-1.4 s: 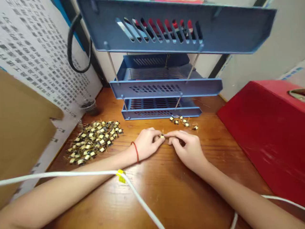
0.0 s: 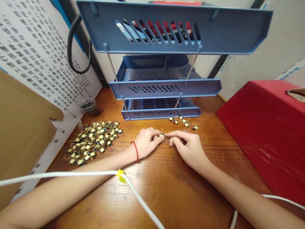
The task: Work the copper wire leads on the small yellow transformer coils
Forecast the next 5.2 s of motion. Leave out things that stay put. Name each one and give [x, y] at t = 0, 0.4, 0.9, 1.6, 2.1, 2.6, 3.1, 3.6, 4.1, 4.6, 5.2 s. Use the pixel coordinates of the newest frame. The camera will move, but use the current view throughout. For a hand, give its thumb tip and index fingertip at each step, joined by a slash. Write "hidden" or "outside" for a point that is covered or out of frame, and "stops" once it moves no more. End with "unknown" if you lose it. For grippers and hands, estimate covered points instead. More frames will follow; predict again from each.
left hand: [165, 137]/[160, 145] [165, 135]/[161, 145] [165, 134]/[161, 144] [166, 139]/[164, 145] [166, 134]/[166, 137] [163, 130]/[163, 140] [164, 130]/[161, 141] [165, 132]/[160, 144] [166, 133]/[161, 144] [166, 133]/[161, 144] [167, 130]/[161, 143]
right hand: [176, 140]/[165, 138] [177, 137]/[166, 135] [176, 137]/[164, 136] [177, 135]/[168, 136] [169, 133]/[168, 135] [167, 135]/[166, 138] stops

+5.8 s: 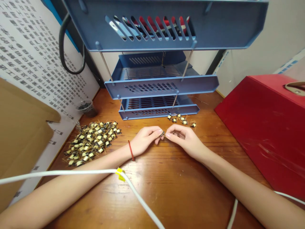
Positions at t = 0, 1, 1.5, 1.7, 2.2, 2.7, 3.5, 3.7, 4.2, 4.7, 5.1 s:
left hand: [164, 130]/[159, 142] [164, 131]/[162, 141] [164, 131]/[160, 142] [163, 128]/[159, 139] [163, 127]/[160, 138] [166, 133]/[166, 139] [166, 132]/[164, 140] stops

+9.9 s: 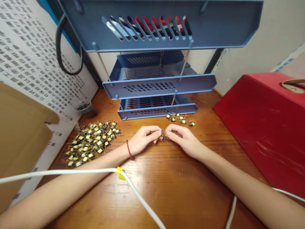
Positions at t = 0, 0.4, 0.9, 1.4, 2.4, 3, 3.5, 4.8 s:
left hand: [164, 132]/[162, 141] [164, 131]/[161, 140] [164, 130]/[161, 140] [165, 132]/[162, 142] [164, 130]/[155, 141] [157, 122]/[155, 131] [166, 136]/[163, 130] [165, 133]/[164, 129]
right hand: [165, 133]/[168, 138] [165, 131]/[167, 137] [169, 126]/[166, 133] [164, 135]/[161, 128] [163, 138]/[160, 133] [163, 137]/[164, 131] [165, 134]/[164, 129] [165, 132]/[167, 132]

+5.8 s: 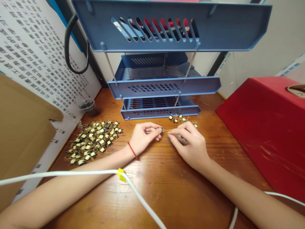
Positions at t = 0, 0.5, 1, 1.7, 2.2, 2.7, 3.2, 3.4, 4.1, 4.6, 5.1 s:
small yellow transformer coil with copper leads: [161, 130] [163, 133] [164, 134] [163, 133] [164, 135] [164, 135] [163, 132] [163, 132] [162, 130] [162, 129] [164, 133]

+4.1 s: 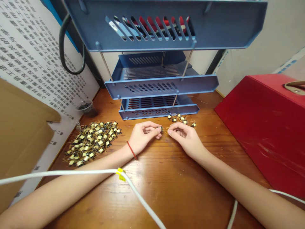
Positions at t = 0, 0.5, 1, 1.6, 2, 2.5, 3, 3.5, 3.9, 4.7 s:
small yellow transformer coil with copper leads: [161, 129] [160, 128] [162, 133] [161, 129] [161, 130] [162, 132] stops
left hand: [164, 130]/[162, 128] [163, 129]/[162, 127] [164, 133]/[164, 132] [163, 130]/[163, 129] [164, 132]/[163, 130] [164, 134]/[165, 132] [164, 134]/[165, 132] [164, 134]/[166, 134] stops
right hand: [168, 131]/[169, 132] [170, 131]/[172, 133] [167, 133]/[167, 136] [171, 128]/[172, 130] [172, 126]/[171, 128] [167, 133]/[166, 135] stops

